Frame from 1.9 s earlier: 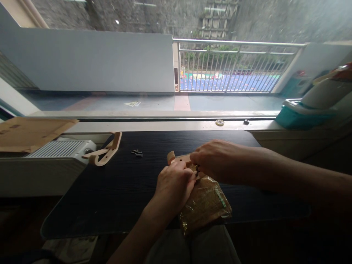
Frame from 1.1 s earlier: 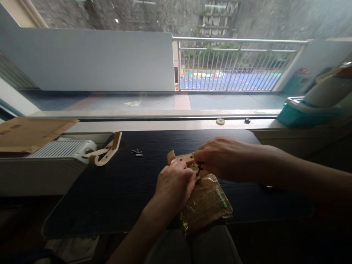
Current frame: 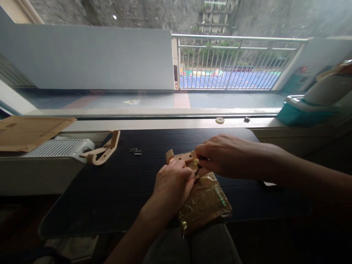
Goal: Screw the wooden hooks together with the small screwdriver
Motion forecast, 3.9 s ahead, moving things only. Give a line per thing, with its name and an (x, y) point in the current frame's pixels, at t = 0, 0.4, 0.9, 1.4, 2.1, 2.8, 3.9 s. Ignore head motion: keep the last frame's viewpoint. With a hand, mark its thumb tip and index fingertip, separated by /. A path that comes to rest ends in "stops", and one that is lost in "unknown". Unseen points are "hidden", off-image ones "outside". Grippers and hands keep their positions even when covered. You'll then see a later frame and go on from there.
small black screwdriver: (200, 164) (200, 164) (199, 162) (222, 172) (213, 154) (192, 153) (188, 152)
tape-wrapped block with two wooden hooks: (201, 192) (201, 193) (202, 193) (200, 193) (193, 180) (173, 141) (174, 142)
left hand: (194, 176)/(189, 183) (194, 176)/(191, 184) (194, 177)/(191, 185) (176, 151)/(178, 150) (170, 171)/(167, 157) (162, 143)/(158, 136) (162, 144)/(157, 137)
right hand: (207, 162)/(210, 167) (206, 163)/(211, 168) (197, 155)/(202, 159) (233, 170)/(230, 166) (223, 157)/(221, 153) (191, 154)/(189, 152) (189, 156)/(185, 151)

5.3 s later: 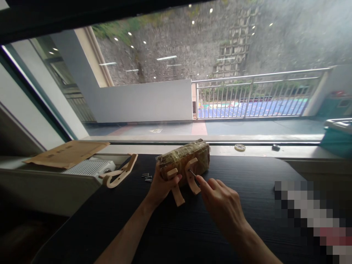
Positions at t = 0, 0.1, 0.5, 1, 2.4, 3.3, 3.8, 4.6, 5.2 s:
right hand: (205, 188)/(197, 178) (204, 187)/(197, 178) (202, 186)/(198, 178) (202, 187)/(196, 177) (205, 185)/(205, 181) (206, 185)/(205, 179) (204, 187)/(200, 180) stops

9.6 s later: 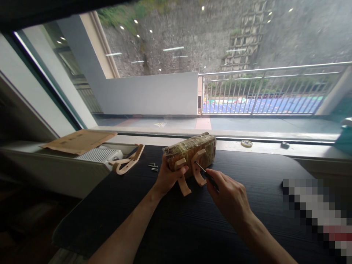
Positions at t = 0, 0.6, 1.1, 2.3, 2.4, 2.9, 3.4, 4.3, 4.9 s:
small black screwdriver: (208, 177) (210, 175) (210, 175) (213, 170) (216, 170) (208, 174) (206, 174) (204, 170) (206, 173)
tape-wrapped block with two wooden hooks: (190, 154) (190, 154) (191, 155) (188, 156) (189, 159) (189, 161) (191, 162) (189, 154) (189, 153)
left hand: (187, 168)/(175, 155) (187, 167)/(177, 156) (188, 169)/(178, 156) (182, 164)/(175, 154) (178, 161)/(174, 154) (177, 160)/(175, 153) (181, 163)/(178, 158) (185, 167)/(174, 157) unknown
right hand: (210, 179)/(206, 172) (210, 180)/(209, 170) (210, 177)/(209, 173) (214, 172)/(213, 169) (215, 173)/(214, 167) (210, 183)/(208, 175) (210, 182)/(206, 173) (212, 180)/(206, 169) (209, 177)/(206, 172)

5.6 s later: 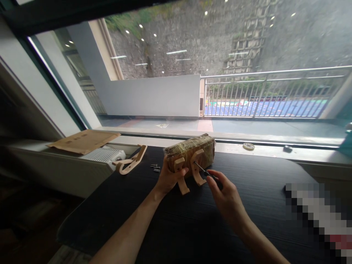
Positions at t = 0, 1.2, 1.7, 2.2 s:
right hand: (209, 178)/(208, 172) (209, 180)/(207, 172) (209, 181)/(205, 174) (213, 185)/(209, 173)

